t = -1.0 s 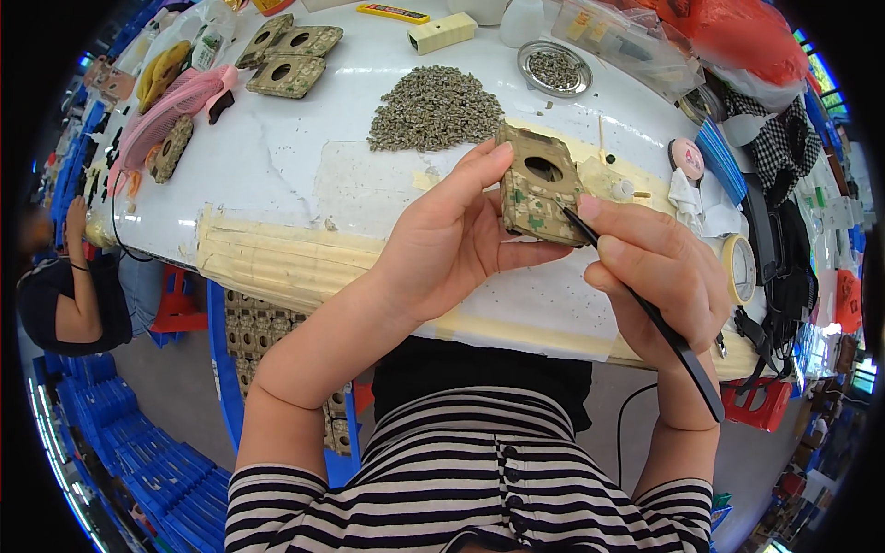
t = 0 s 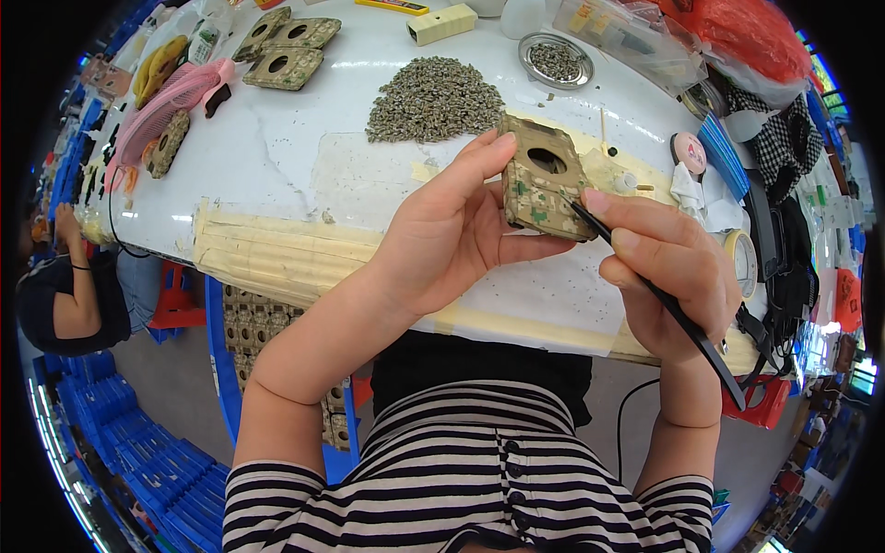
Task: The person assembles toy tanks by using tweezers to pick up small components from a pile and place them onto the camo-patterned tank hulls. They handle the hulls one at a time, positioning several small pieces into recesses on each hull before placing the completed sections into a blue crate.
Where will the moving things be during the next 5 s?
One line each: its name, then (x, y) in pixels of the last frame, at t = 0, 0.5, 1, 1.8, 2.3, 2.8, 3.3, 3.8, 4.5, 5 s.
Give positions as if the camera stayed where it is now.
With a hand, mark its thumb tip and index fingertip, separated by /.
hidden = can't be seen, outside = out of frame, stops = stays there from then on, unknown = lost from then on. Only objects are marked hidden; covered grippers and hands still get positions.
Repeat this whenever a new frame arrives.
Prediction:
black tweezers: (666, 301) (651, 312) (665, 305) (668, 300) (667, 300) (675, 293) stops
right hand: (578, 263)/(621, 237) (573, 274)/(609, 242) (585, 271)/(623, 242) (593, 274)/(632, 240) (590, 273)/(629, 239) (600, 272)/(632, 238) (599, 272)/(630, 235) (609, 283)/(637, 241) (601, 277)/(634, 239) (590, 265)/(628, 240)

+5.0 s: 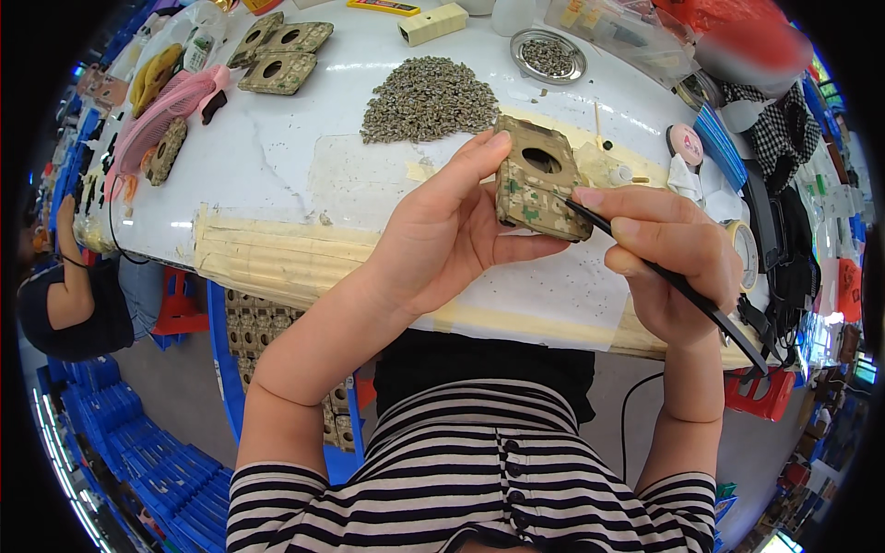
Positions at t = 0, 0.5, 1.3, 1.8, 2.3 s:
black tweezers: (676, 281) (683, 275) (740, 258) (688, 225) (726, 249)
glue needle with wooden handle: (636, 180) (636, 180) (636, 180) (636, 180) (660, 184)
right hand: (584, 259)/(622, 232) (587, 258)/(622, 230) (693, 247)/(703, 204) (654, 186)/(664, 171) (667, 195)/(677, 175)

